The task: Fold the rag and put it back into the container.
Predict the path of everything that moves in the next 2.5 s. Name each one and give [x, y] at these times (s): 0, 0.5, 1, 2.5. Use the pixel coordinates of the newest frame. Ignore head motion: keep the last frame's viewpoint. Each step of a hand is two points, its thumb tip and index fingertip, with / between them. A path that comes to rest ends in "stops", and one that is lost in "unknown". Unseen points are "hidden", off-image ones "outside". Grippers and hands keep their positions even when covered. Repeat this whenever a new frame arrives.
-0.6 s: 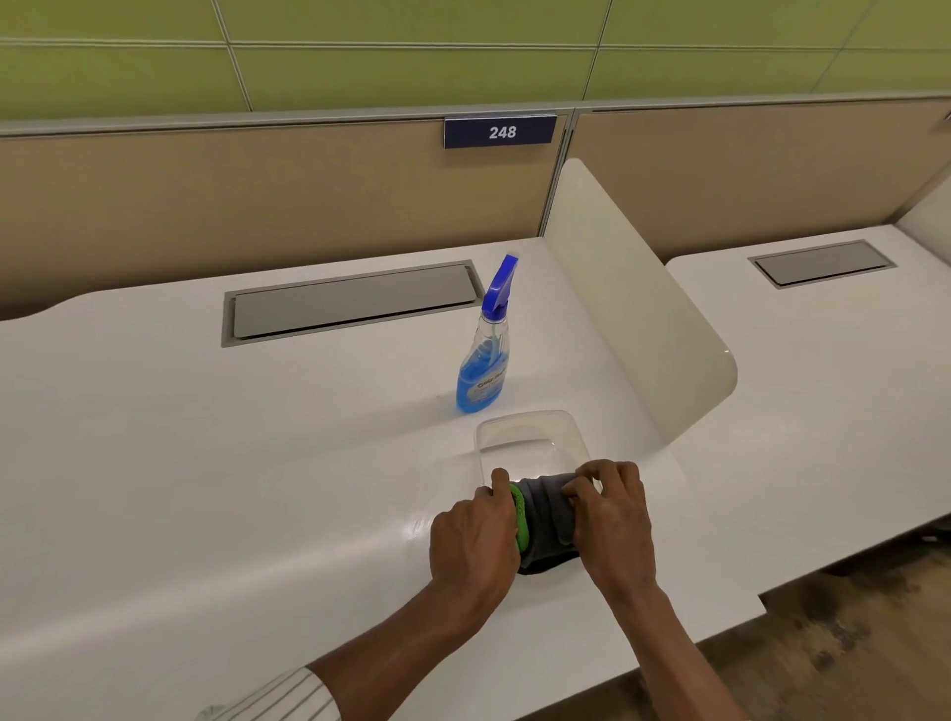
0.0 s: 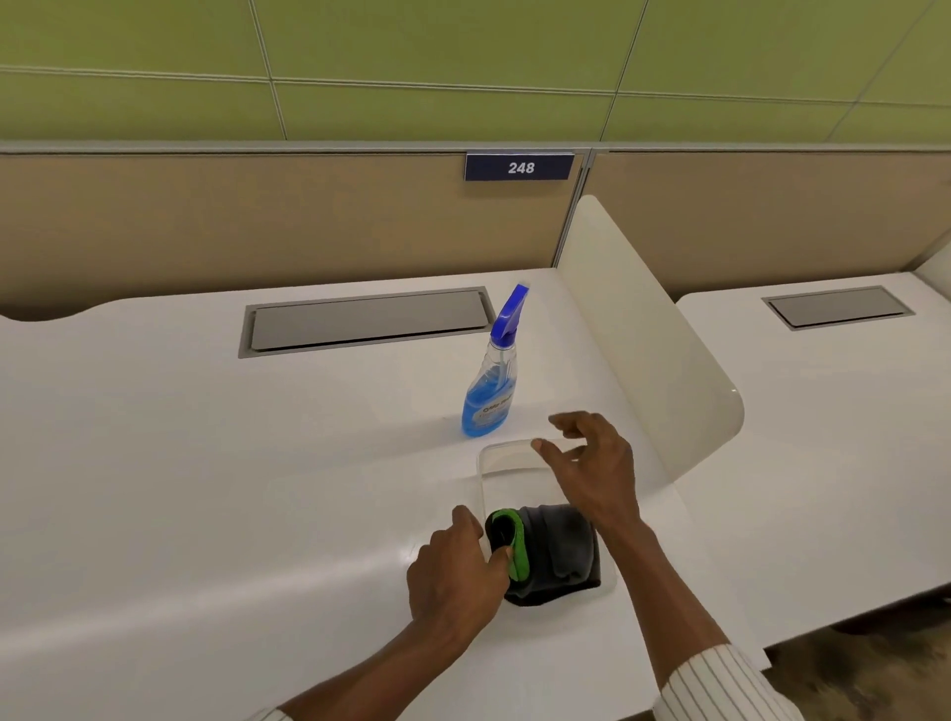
blue spray bottle: [493, 378] [491, 378] [527, 351] [536, 453]
left hand: [506, 541]/[476, 529] [504, 537]/[478, 545] [504, 540]/[481, 560] [510, 538]/[481, 553]
right hand: [535, 439]/[554, 421] [479, 361]/[505, 339] [513, 336]/[550, 316] [524, 452]/[571, 427]

